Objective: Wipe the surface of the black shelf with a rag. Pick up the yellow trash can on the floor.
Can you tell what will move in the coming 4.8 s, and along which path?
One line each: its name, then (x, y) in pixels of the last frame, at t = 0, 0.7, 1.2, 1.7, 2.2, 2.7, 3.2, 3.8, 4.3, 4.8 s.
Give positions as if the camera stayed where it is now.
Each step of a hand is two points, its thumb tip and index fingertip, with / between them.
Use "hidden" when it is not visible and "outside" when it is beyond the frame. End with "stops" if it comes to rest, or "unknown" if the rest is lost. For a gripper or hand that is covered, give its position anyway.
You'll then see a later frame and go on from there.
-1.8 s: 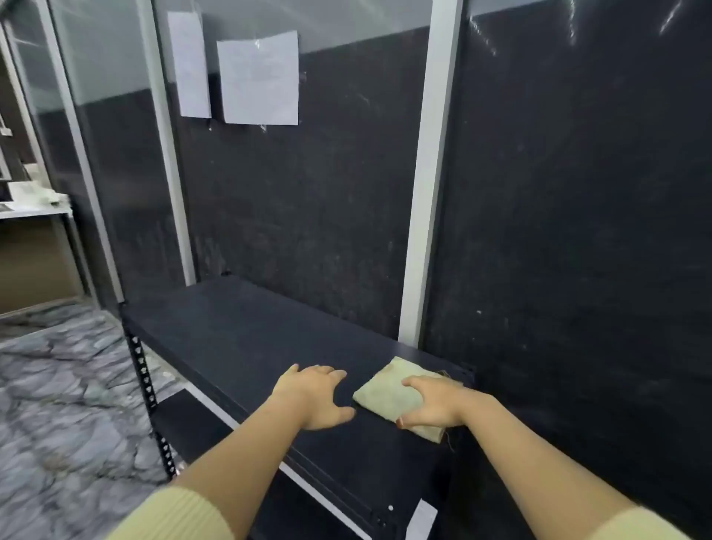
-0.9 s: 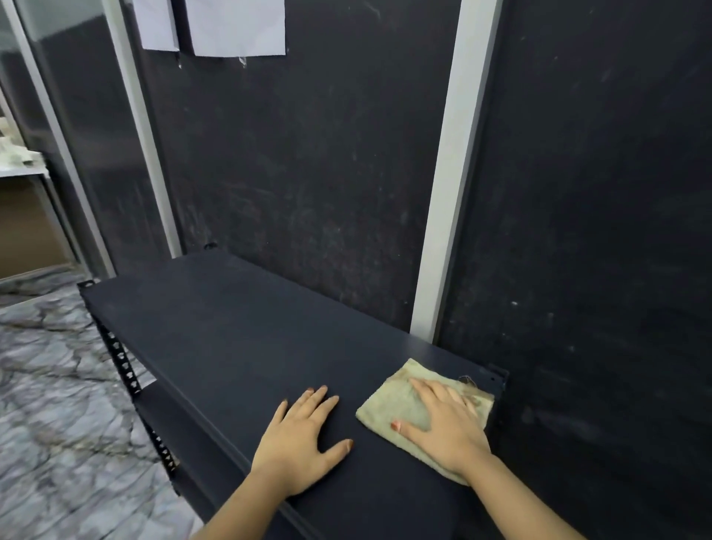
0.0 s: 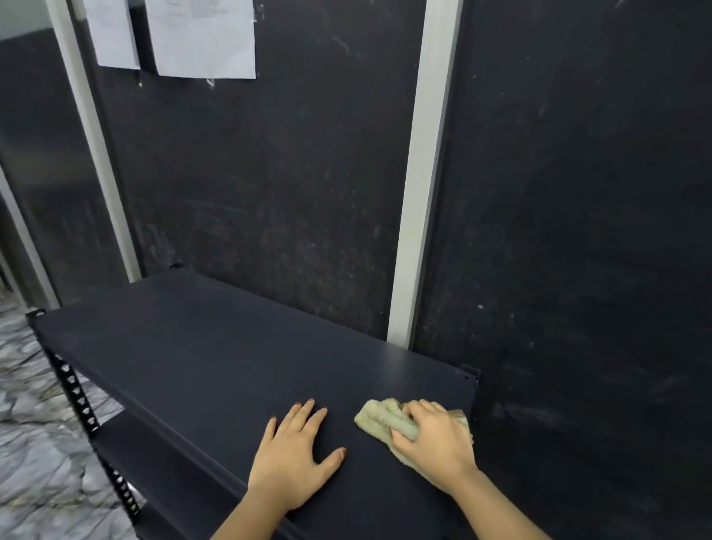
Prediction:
pale green rag: (407, 434) (504, 448) outside outside outside outside outside outside outside outside
left hand: (344, 442)/(325, 397) (428, 445)/(410, 399) outside/(572, 478) outside outside outside outside outside outside outside
right hand: (395, 421)/(400, 418) (507, 435)/(506, 438) outside outside outside outside outside outside outside outside

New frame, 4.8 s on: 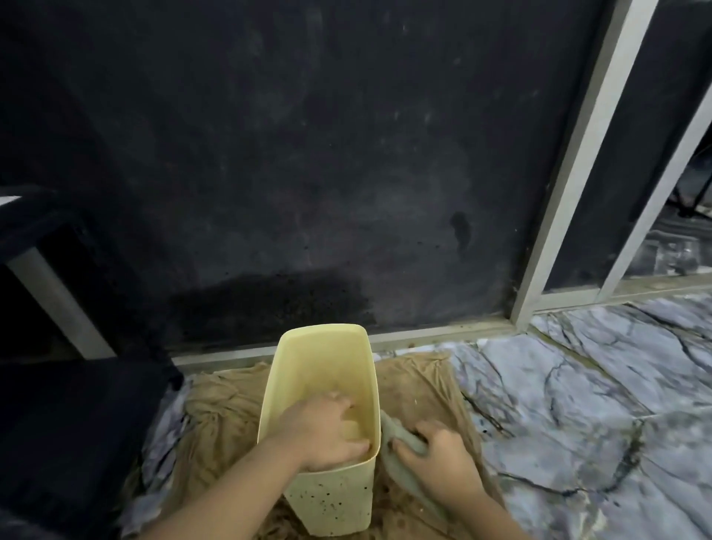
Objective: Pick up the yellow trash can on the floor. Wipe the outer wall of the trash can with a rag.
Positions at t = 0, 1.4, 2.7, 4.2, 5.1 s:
pale green rag: (404, 460) (278, 450) (313, 450) (354, 455) (336, 432)
yellow plastic trash can: (323, 429) (269, 438) (295, 451) (292, 456) (290, 457)
left hand: (374, 442)/(360, 395) (247, 417)/(257, 391) (271, 432)/(277, 409) (280, 391)/(282, 390) (268, 409)/(269, 426)
right hand: (392, 439)/(414, 453) (272, 435)/(277, 421) (312, 431)/(311, 409) (353, 434)/(354, 420) (335, 410)/(341, 392)

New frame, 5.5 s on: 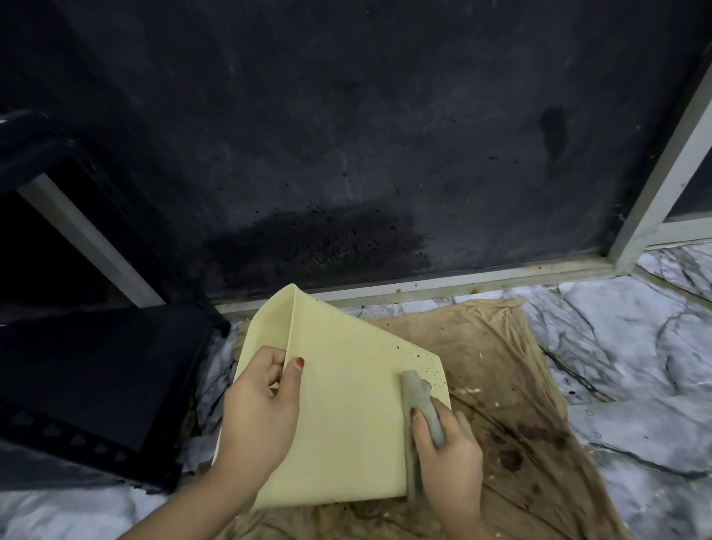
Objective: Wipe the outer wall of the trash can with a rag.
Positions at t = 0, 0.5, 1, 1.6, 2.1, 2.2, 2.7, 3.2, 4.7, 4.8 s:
pale green rag: (417, 425) (360, 377) (443, 421) (379, 447) (361, 421) (358, 414) (401, 346) (451, 422) (393, 389) (375, 379)
yellow plastic trash can: (336, 403) (335, 408) (340, 410) (347, 408) (346, 417) (342, 413) (346, 409) (346, 409) (349, 415) (344, 419)
left hand: (295, 355)/(296, 378) (309, 366)/(312, 385) (303, 367)/(309, 331) (310, 368)/(322, 335) (316, 330)/(325, 324) (312, 327)/(326, 324) (317, 339)/(331, 334) (309, 337)/(326, 333) (297, 330)/(311, 327) (298, 330)/(305, 346)
right hand: (415, 416)/(421, 399) (357, 349)/(359, 335) (445, 410)/(447, 402) (377, 442)/(388, 407) (352, 422)/(364, 389) (349, 415)/(360, 382) (404, 322)/(402, 320) (452, 411)/(455, 405) (392, 387)/(391, 364) (375, 380)/(375, 354)

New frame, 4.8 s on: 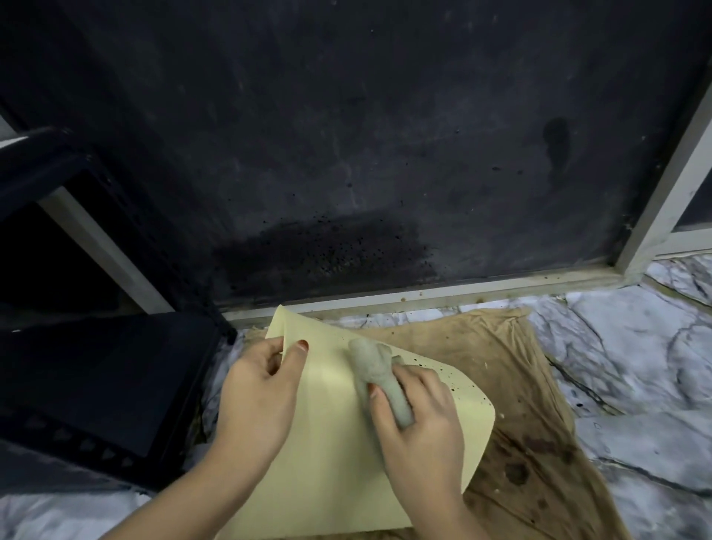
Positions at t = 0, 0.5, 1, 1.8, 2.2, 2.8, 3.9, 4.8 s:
pale green rag: (376, 389) (347, 367) (463, 398) (406, 363) (470, 408) (373, 353) (363, 362) (359, 390)
yellow plastic trash can: (345, 429) (351, 375) (342, 378) (347, 382) (346, 381) (356, 386) (346, 391) (342, 394)
left hand: (300, 339)/(307, 355) (319, 358)/(332, 361) (307, 357)/(320, 361) (316, 345)/(325, 353) (321, 350)/(332, 346) (331, 370)/(336, 355) (310, 349)/(306, 372) (301, 354)/(300, 376)
right hand: (375, 390)/(377, 364) (346, 371)/(353, 344) (460, 381)/(461, 385) (406, 332)/(408, 338) (471, 392)/(475, 415) (374, 323)/(377, 340) (361, 335)/(360, 329) (359, 385)/(356, 359)

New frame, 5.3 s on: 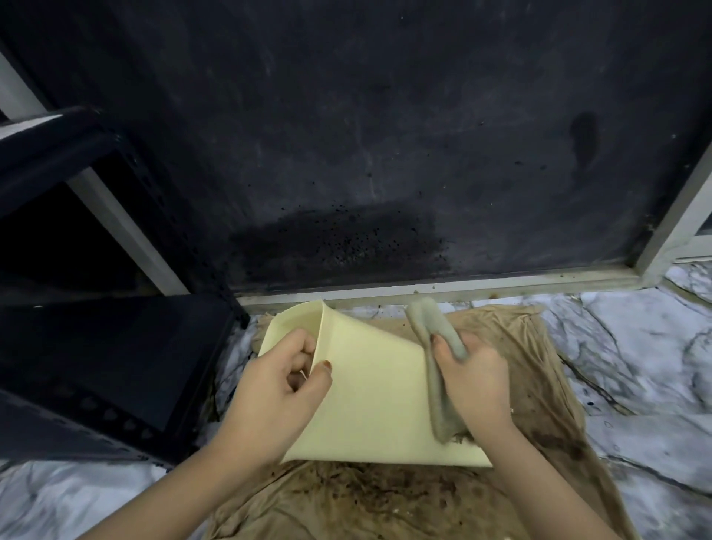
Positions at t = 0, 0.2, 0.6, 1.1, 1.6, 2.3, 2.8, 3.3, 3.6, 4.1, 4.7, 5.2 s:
pale green rag: (438, 365) (462, 391) (455, 422) (371, 381) (461, 424) (355, 378) (417, 425) (378, 420) (370, 375) (463, 436) (361, 380) (444, 403)
yellow plastic trash can: (362, 390) (365, 404) (361, 412) (365, 392) (357, 392) (356, 395) (345, 403) (362, 391) (355, 397) stops
left hand: (332, 357)/(322, 368) (336, 335)/(329, 354) (321, 329)/(315, 363) (349, 358)/(333, 369) (330, 355)/(318, 372) (323, 365)/(308, 377) (306, 353)/(309, 367) (321, 352)/(331, 362) (318, 353)/(320, 368) (312, 355)/(317, 367) (323, 359)/(322, 372) (326, 354)/(316, 359)
right hand: (440, 331)/(440, 342) (462, 366)/(470, 390) (462, 408)/(458, 394) (370, 363)/(365, 358) (462, 397)/(463, 418) (352, 347)/(358, 365) (419, 397)/(420, 409) (378, 426)/(376, 398) (370, 342)/(371, 352) (467, 423)/(469, 433) (363, 351)/(359, 349) (445, 382)/(444, 397)

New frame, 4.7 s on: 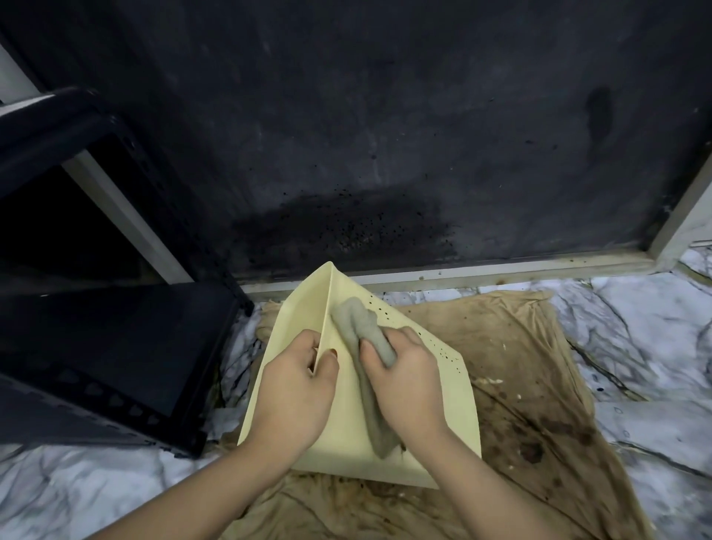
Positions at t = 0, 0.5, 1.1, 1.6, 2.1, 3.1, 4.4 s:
pale green rag: (367, 365) (451, 388) (457, 421) (366, 340) (471, 373) (454, 346) (387, 318)
yellow plastic trash can: (354, 384) (356, 383) (364, 382) (371, 388) (361, 388) (362, 387) (363, 377)
left hand: (327, 345)/(327, 358) (331, 339)/(321, 345) (337, 291)/(319, 318) (325, 344)/(323, 369) (317, 340)/(317, 366) (331, 343)/(338, 362) (354, 309)/(358, 308)
right hand: (368, 336)/(365, 335) (452, 368)/(451, 383) (453, 409)/(457, 397) (369, 334)/(369, 312) (479, 356)/(478, 366) (461, 321)/(457, 330) (392, 290)/(387, 289)

